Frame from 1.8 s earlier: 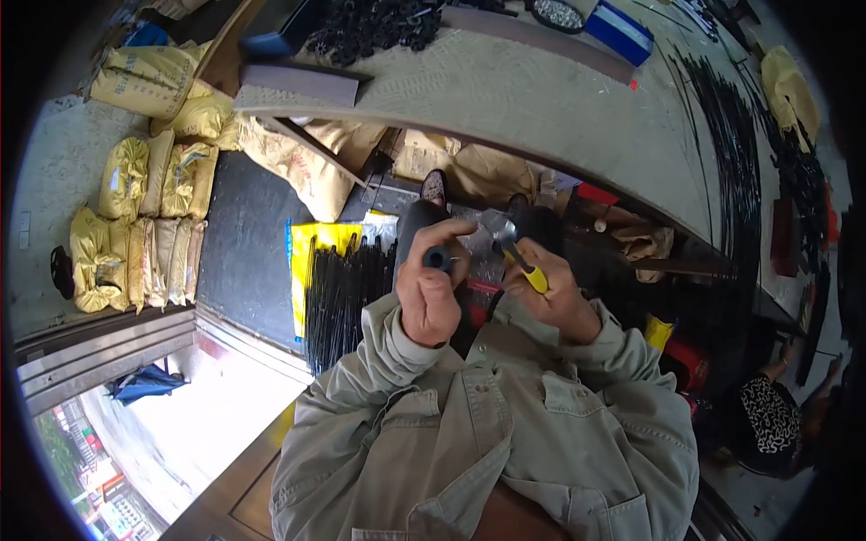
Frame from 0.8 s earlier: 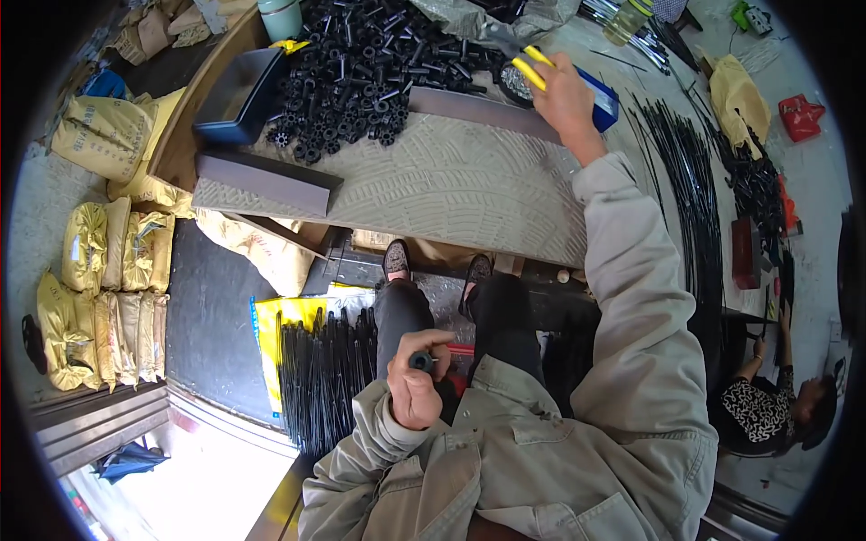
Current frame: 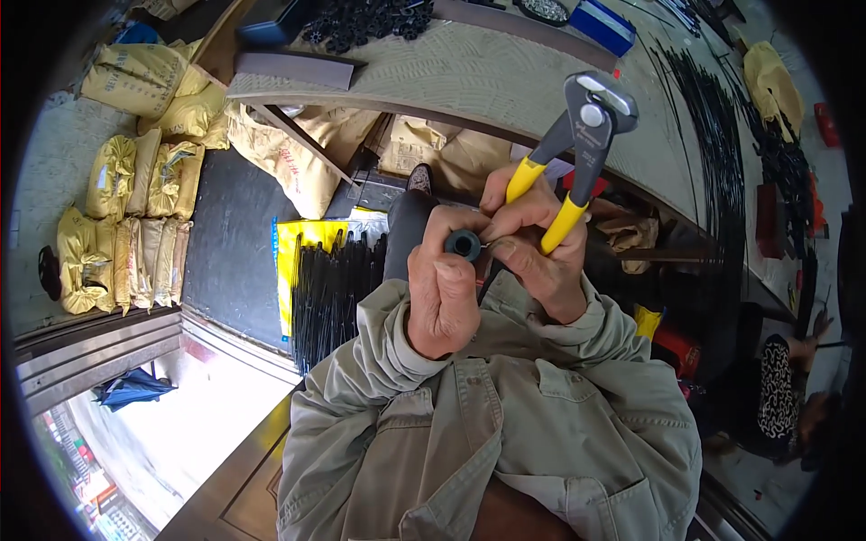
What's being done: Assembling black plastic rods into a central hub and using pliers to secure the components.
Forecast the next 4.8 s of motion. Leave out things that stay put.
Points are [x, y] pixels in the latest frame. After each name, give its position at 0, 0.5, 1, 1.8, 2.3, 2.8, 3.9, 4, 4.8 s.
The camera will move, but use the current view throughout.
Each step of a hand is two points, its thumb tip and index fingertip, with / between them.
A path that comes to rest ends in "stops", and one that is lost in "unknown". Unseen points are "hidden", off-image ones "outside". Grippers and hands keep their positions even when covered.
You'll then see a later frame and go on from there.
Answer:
yellow-handled pliers: [576, 146] [525, 216] [589, 220] [509, 241] [504, 229] [487, 240] [645, 122] [653, 122] [659, 124]
black rod assembly with hub: [463, 246] [477, 256] [478, 256] [418, 236] [425, 240] [419, 240] [204, 313] [195, 315] hidden
left hand: [449, 259]/[481, 222] [465, 267]/[495, 231] [463, 264]/[493, 237] [383, 245]/[443, 222] [411, 251]/[456, 214] [412, 251]/[450, 212] [110, 425]/[89, 355] [114, 438]/[88, 367] [397, 233]/[382, 214]
right hand: [491, 255]/[492, 234] [511, 246]/[520, 233] [501, 265]/[505, 238] [552, 236]/[551, 218] [573, 208]/[564, 178] [553, 242]/[543, 226] [647, 140]/[649, 117] [651, 138]/[655, 116] [700, 174]/[712, 171]

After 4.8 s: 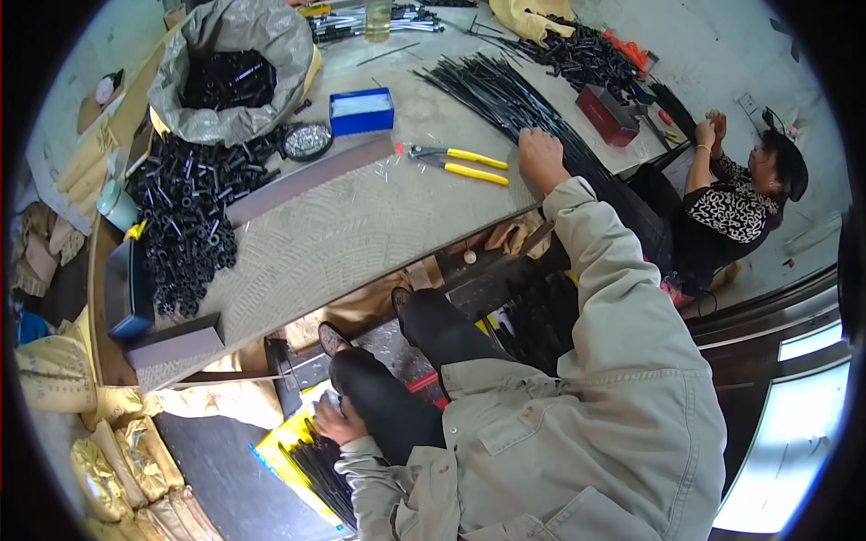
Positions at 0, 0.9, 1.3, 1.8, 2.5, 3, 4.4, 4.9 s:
bundle of black folding rods: hidden [527, 111] [521, 74] [528, 2] [269, 81] [333, 179] [335, 232] [316, 246]
left hand: [347, 401]/[325, 396] [390, 388]/[386, 384] [391, 388]/[388, 384] [393, 383]/[388, 378] [339, 71]/[368, 80] [348, 149]/[358, 118] [330, 202]/[333, 176] [294, 171]/[304, 138]
right hand: [521, 151]/[528, 138] [521, 128]/[526, 125] [524, 87]/[531, 91] [513, 0]/[521, 5] [435, 175]/[430, 118] [391, 235]/[361, 233] [433, 326]/[394, 341] [386, 337]/[370, 340]

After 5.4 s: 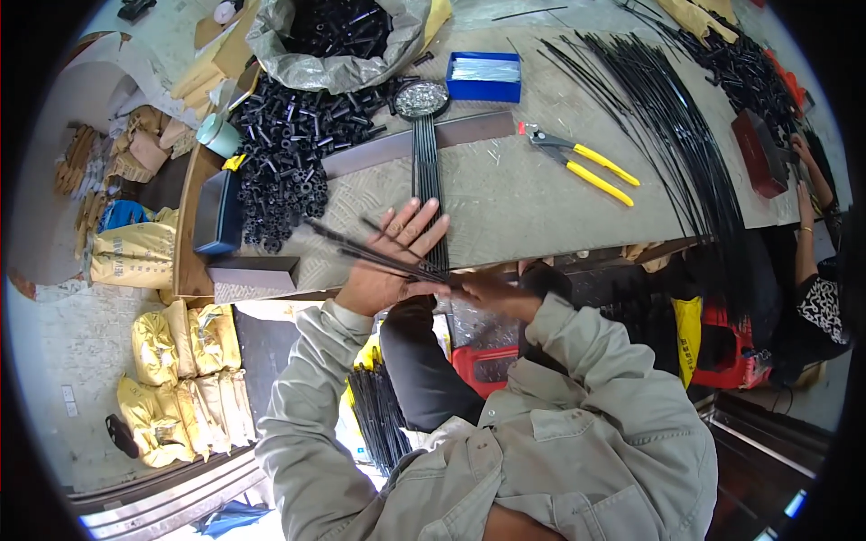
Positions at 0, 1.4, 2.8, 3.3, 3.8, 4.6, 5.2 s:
bundle of black folding rods: [429, 223] [437, 229] stops
left hand: [443, 291]/[441, 216] [426, 249]/[448, 207] [424, 248]/[447, 206] [461, 281]/[450, 212] [465, 293]/[450, 218] stops
right hand: [451, 298]/[445, 287] [462, 112]/[455, 109] [459, 110]/[458, 108] [491, 59]/[494, 58] [492, 72]/[488, 72] [477, 116]/[461, 116] [463, 116]/[456, 116]

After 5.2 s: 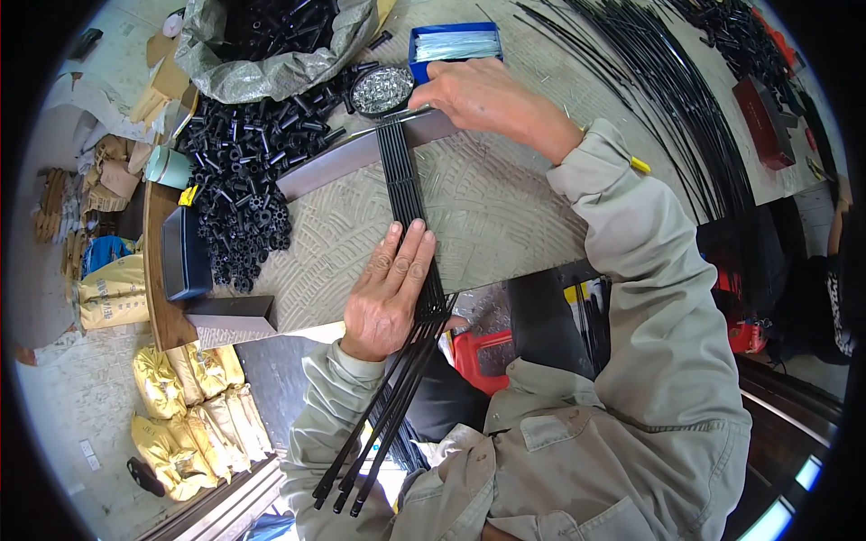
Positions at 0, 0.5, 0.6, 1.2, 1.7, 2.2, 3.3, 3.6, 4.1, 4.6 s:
bundle of black folding rods: [417, 257] [421, 258] [422, 260] [419, 244] [420, 239] [423, 232] [415, 404] [416, 378] [410, 397] [405, 401]
thin metal wire: hidden hidden hidden hidden hidden outside [427, 385] [427, 380] [421, 363] [425, 413]
left hand: [461, 316]/[430, 236] [460, 314]/[431, 235] [461, 315]/[433, 236] [454, 297]/[436, 231] [432, 282]/[436, 228] [419, 275]/[431, 223] [429, 391]/[437, 344] [430, 355]/[436, 317] [428, 369]/[435, 327] [445, 392]/[440, 345]
right hand: [432, 104]/[424, 106] [431, 101]/[426, 101] [427, 103]/[422, 102] [463, 37]/[468, 35] [465, 25]/[466, 20] [454, 23]/[454, 22] [504, 361]/[466, 392] [515, 348]/[468, 399] [500, 344]/[448, 379] [491, 388]/[458, 441]

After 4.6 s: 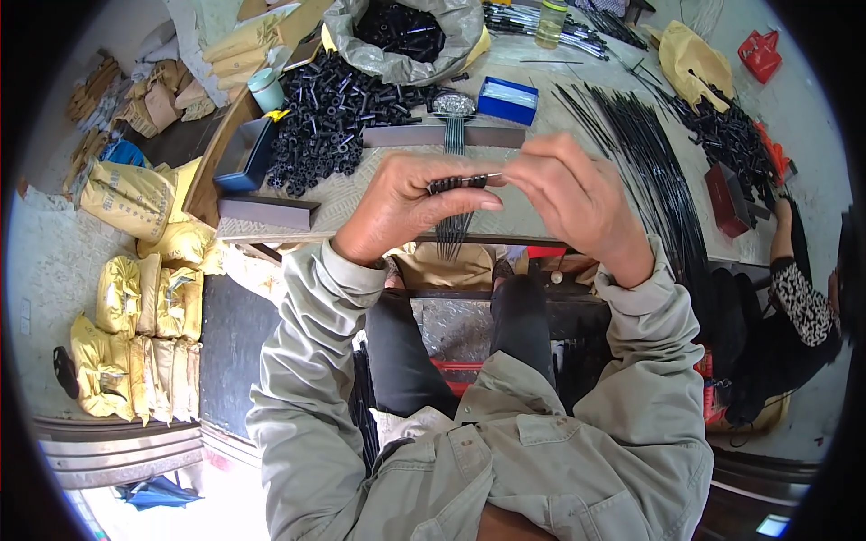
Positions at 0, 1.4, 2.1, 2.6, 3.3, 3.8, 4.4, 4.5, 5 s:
bundle of black folding rods: [452, 216] [515, 305] [464, 293] [447, 332] [445, 336] [435, 333] [429, 329] [431, 334] [446, 352]
thin metal wire: hidden hidden hidden [405, 318] [421, 285] [415, 289] [414, 281] [415, 283] [431, 284]
thin metal wire: hidden hidden hidden [415, 324] [427, 279] [412, 285] [409, 276] [410, 278] [424, 277]
black plastic runner tube: hidden hidden hidden hidden hidden hidden [436, 72] [431, 85] [470, 164]
left hand: [483, 206]/[489, 177] [441, 276]/[411, 244] [473, 356]/[469, 345] [452, 339]/[457, 328] [443, 292]/[456, 291] [430, 295]/[441, 293] [428, 284]/[440, 285] [429, 286]/[441, 286] [431, 286]/[446, 292]
right hand: [518, 182]/[509, 171] [663, 419]/[662, 401] [456, 370]/[450, 370] [456, 393]/[450, 387] [460, 278]/[464, 275] [425, 53]/[418, 50] [423, 82]/[415, 75] [420, 92]/[413, 86] [447, 189]/[448, 176]

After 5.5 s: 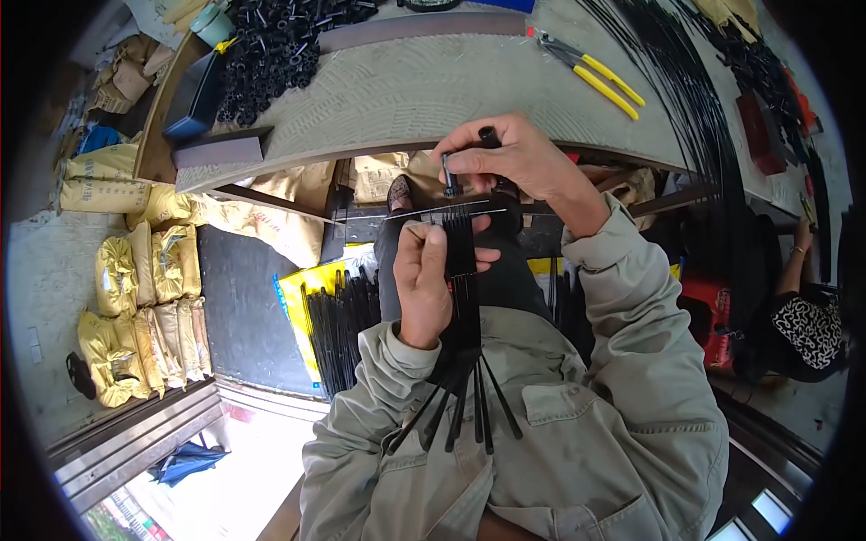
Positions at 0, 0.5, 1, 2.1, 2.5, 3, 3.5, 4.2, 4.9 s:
thin metal wire: [453, 216] [458, 233] [460, 235] [433, 231] [438, 230] [438, 237] [434, 234] [448, 223] [440, 240]
thin metal wire: [440, 210] [452, 228] [449, 231] [436, 219] [439, 218] [435, 230] [430, 230] [448, 218] [437, 235]
short black plastic hub: [449, 176] [439, 214] [438, 219] [400, 216] [400, 217] [399, 231] [395, 230] [427, 212] [436, 219]
black plastic runner tube: [490, 138] [478, 167] [476, 173] [500, 225] [504, 228] [485, 249] [476, 254] [507, 156] [415, 172]
left hand: [433, 228]/[448, 228] [455, 247]/[445, 227] [450, 245]/[439, 223] [417, 245]/[399, 227] [421, 247]/[400, 228] [406, 257]/[391, 238] [394, 255]/[394, 236] [427, 236]/[428, 216] [435, 252]/[433, 224]
right hand: [453, 164]/[440, 158] [440, 201]/[423, 196] [437, 210]/[422, 202] [448, 230]/[445, 220] [455, 224]/[452, 213] [436, 265]/[433, 251] [431, 265]/[432, 252] [561, 94]/[516, 83] [406, 214]/[390, 166]

